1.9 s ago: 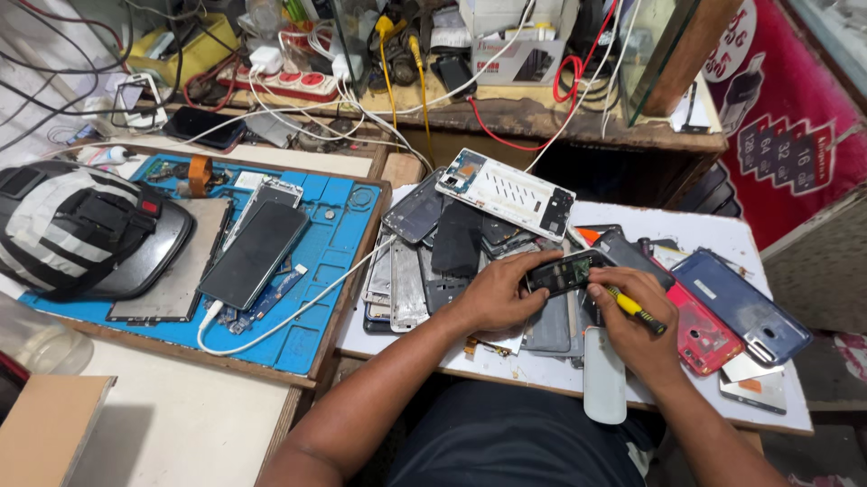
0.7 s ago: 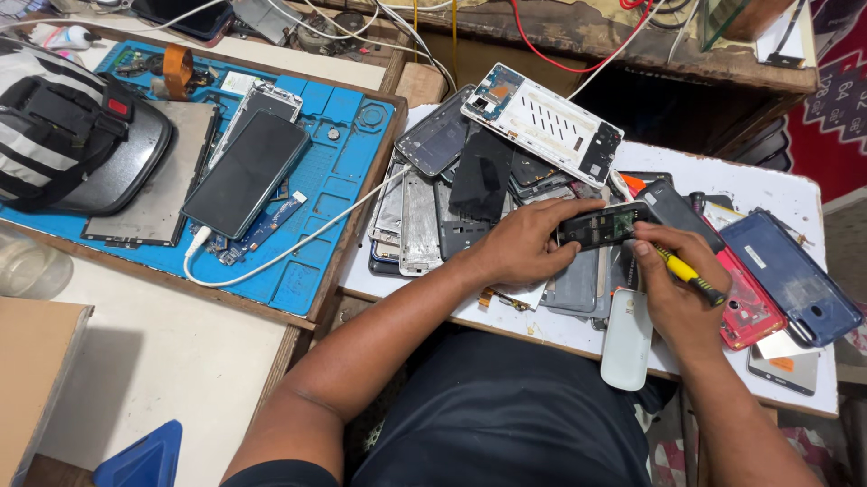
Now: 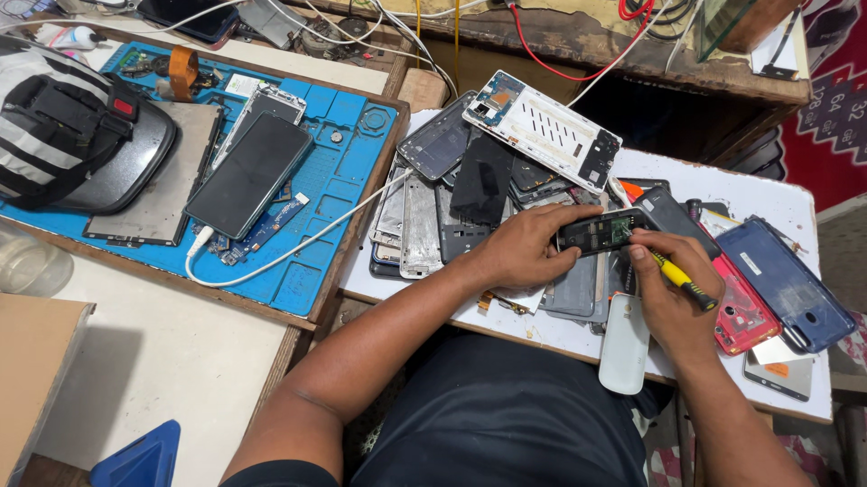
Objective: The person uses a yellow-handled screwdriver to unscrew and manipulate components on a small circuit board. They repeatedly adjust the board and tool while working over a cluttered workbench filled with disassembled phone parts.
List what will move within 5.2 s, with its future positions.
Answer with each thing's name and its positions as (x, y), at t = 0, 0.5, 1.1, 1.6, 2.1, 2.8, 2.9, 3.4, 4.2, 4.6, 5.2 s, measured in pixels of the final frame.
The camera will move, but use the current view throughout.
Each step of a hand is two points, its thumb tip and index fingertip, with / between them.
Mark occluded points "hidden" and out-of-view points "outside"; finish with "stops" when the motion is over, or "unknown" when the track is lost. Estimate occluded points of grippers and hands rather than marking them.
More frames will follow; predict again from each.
yellow-handled screwdriver: (679, 277) (665, 283) (667, 282) (679, 278) (675, 277) (657, 279) (652, 279) (644, 280) stops
left hand: (575, 255)/(600, 205) (577, 254)/(601, 204) (580, 251)/(602, 201) (580, 251)/(606, 199) (578, 251)/(604, 201) (578, 252)/(598, 201) (578, 251)/(598, 201) (571, 250)/(590, 199) (571, 251)/(588, 199) stops
right hand: (635, 248)/(639, 236) (626, 254)/(630, 242) (632, 252)/(637, 239) (637, 247)/(641, 237) (635, 249)/(637, 237) (622, 253)/(625, 241) (619, 255)/(623, 240) (609, 254)/(613, 241) (606, 255)/(611, 240) (608, 253)/(613, 245) (601, 253)/(608, 247)

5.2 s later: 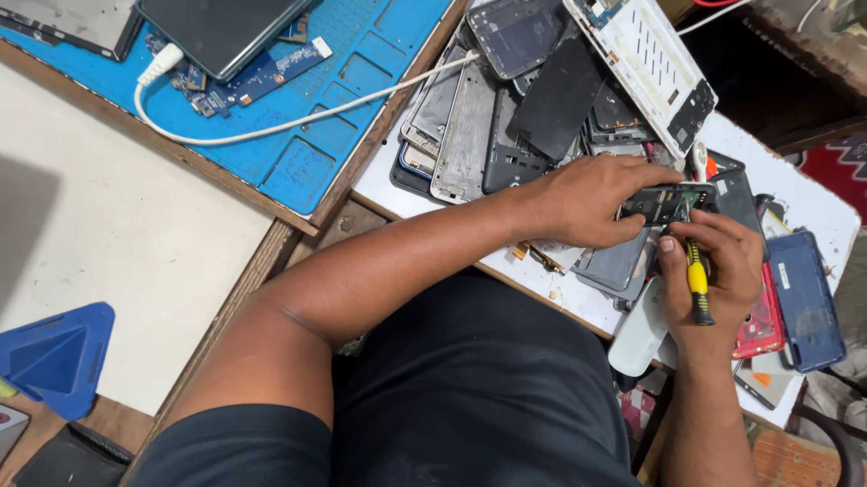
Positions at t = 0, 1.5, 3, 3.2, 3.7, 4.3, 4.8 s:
yellow-handled screwdriver: (698, 279) (717, 283) (720, 284) (718, 285) (708, 273) stops
left hand: (638, 220)/(679, 170) (638, 225)/(682, 175) (633, 227)/(676, 184) (630, 229)/(677, 187) (626, 223)/(673, 182) (623, 223)/(669, 181) (625, 221)/(664, 183)
right hand: (668, 239)/(679, 235) (687, 242)/(692, 237) (696, 243)/(700, 230) (691, 243)/(692, 230) (688, 236)/(689, 223) (690, 238)/(688, 224) (677, 238)/(687, 224)

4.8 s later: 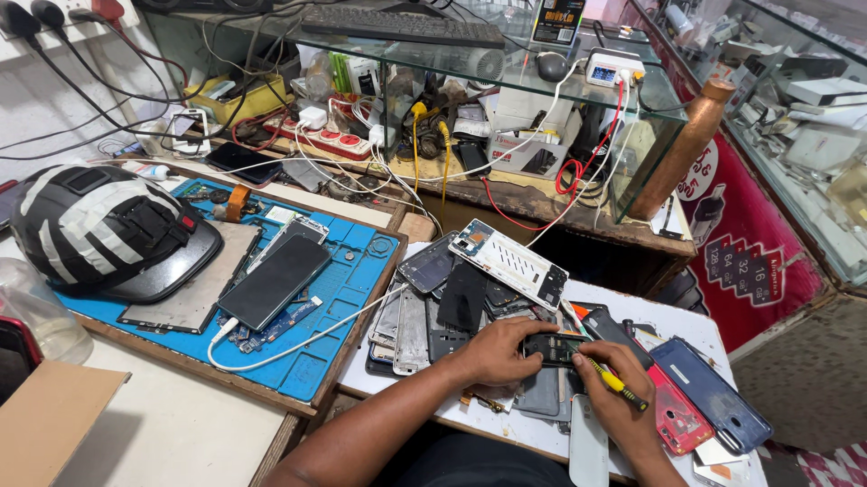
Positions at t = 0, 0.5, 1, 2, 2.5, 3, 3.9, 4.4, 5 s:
yellow-handled screwdriver: (614, 383) (612, 380) (592, 388) (623, 374) (618, 374) (608, 374) (610, 367) (600, 377) (618, 373)
right hand: (580, 361)/(583, 348) (573, 363)/(575, 355) (566, 373)/(570, 355) (600, 355)/(602, 338) (591, 353)/(592, 338) (580, 355)/(582, 342) (577, 351)/(576, 333) (569, 356)/(568, 346) (586, 351)/(581, 341)

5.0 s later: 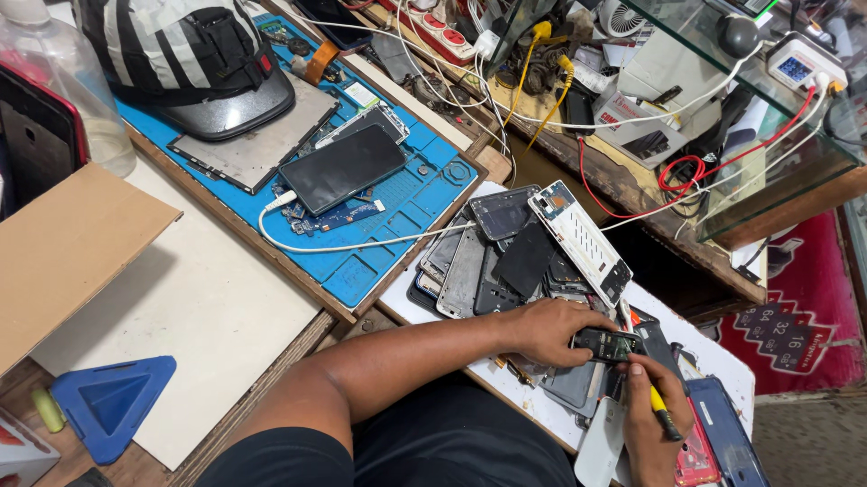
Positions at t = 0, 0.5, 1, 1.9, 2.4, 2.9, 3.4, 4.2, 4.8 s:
yellow-handled screwdriver: (658, 402) (651, 400) (652, 415) (637, 395) (640, 402) (646, 400) (686, 411) (682, 434) (678, 435)
small black phone body with exposed circuit board: (607, 345) (606, 345) (605, 351) (602, 345) (600, 348) (611, 343) (652, 337) (625, 364) (624, 369)
left hand: (584, 356)/(616, 326) (585, 356)/(614, 326) (585, 358)/(614, 331) (583, 360)/(608, 329) (580, 360)/(604, 329) (590, 356)/(616, 325) (629, 347)/(657, 315) (604, 370)/(632, 341) (599, 374)/(630, 346)
right hand: (635, 367)/(633, 356) (628, 367)/(628, 358) (625, 370)/(624, 373) (613, 364)/(615, 362) (613, 363)/(611, 362) (618, 364)/(619, 361) (656, 360)/(660, 365) (651, 388)/(645, 379) (649, 389)/(644, 379)

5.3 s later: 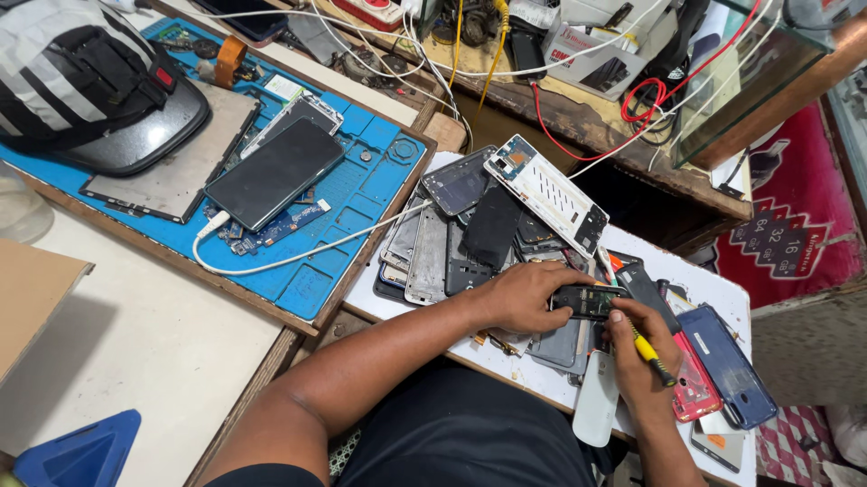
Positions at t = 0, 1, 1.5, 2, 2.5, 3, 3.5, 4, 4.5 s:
yellow-handled screwdriver: (646, 350) (630, 341) (625, 353) (626, 344) (608, 344) (618, 298) (611, 285) (570, 301) (541, 290)
small black phone body with exposed circuit board: (588, 302) (581, 299) (579, 305) (578, 301) (564, 307) (578, 307) (573, 301) (582, 312) (579, 311)
left hand: (566, 315)/(593, 280) (560, 312)/(586, 278) (557, 313)/(582, 281) (557, 312)/(582, 278) (569, 324)/(579, 299) (574, 309)/(582, 298) (567, 274)/(574, 268) (562, 300)/(573, 289) (568, 300)/(567, 287)
right hand: (617, 318)/(617, 304) (604, 315)/(601, 304) (596, 314)/(591, 313) (593, 316)/(598, 302) (577, 325)/(580, 300) (573, 320)/(590, 295) (570, 321)/(585, 292) (569, 323)/(583, 295) (568, 323)/(578, 299)

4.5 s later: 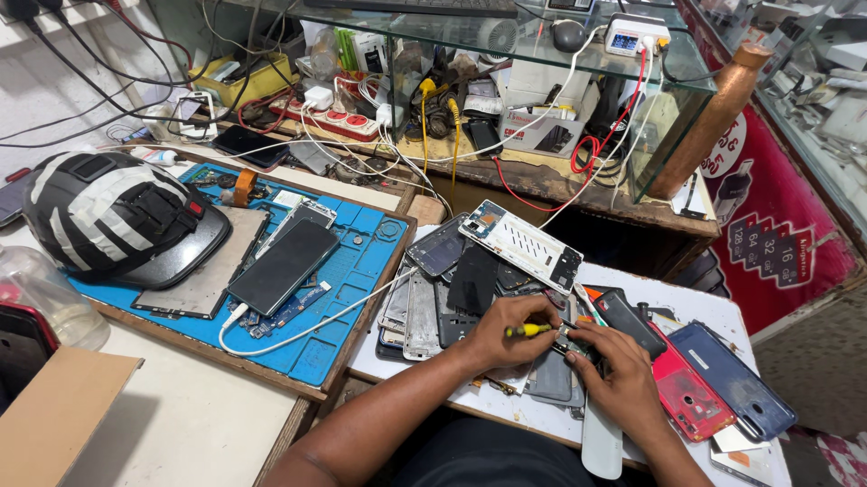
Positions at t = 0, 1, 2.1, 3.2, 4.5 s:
yellow-handled screwdriver: (530, 330) (528, 344) (534, 348) (536, 339) (545, 351)
small black phone body with exposed circuit board: (577, 345) (577, 352) (581, 350) (592, 347) (598, 349)
left hand: (555, 334)/(553, 322) (553, 349)/(556, 336) (561, 347)/(565, 336) (569, 338)/(572, 326) (576, 348)/(584, 337)
right hand: (570, 359)/(573, 333) (567, 363)/(573, 338) (573, 360)/(578, 336) (582, 356)/(587, 333) (586, 360)/(591, 335)

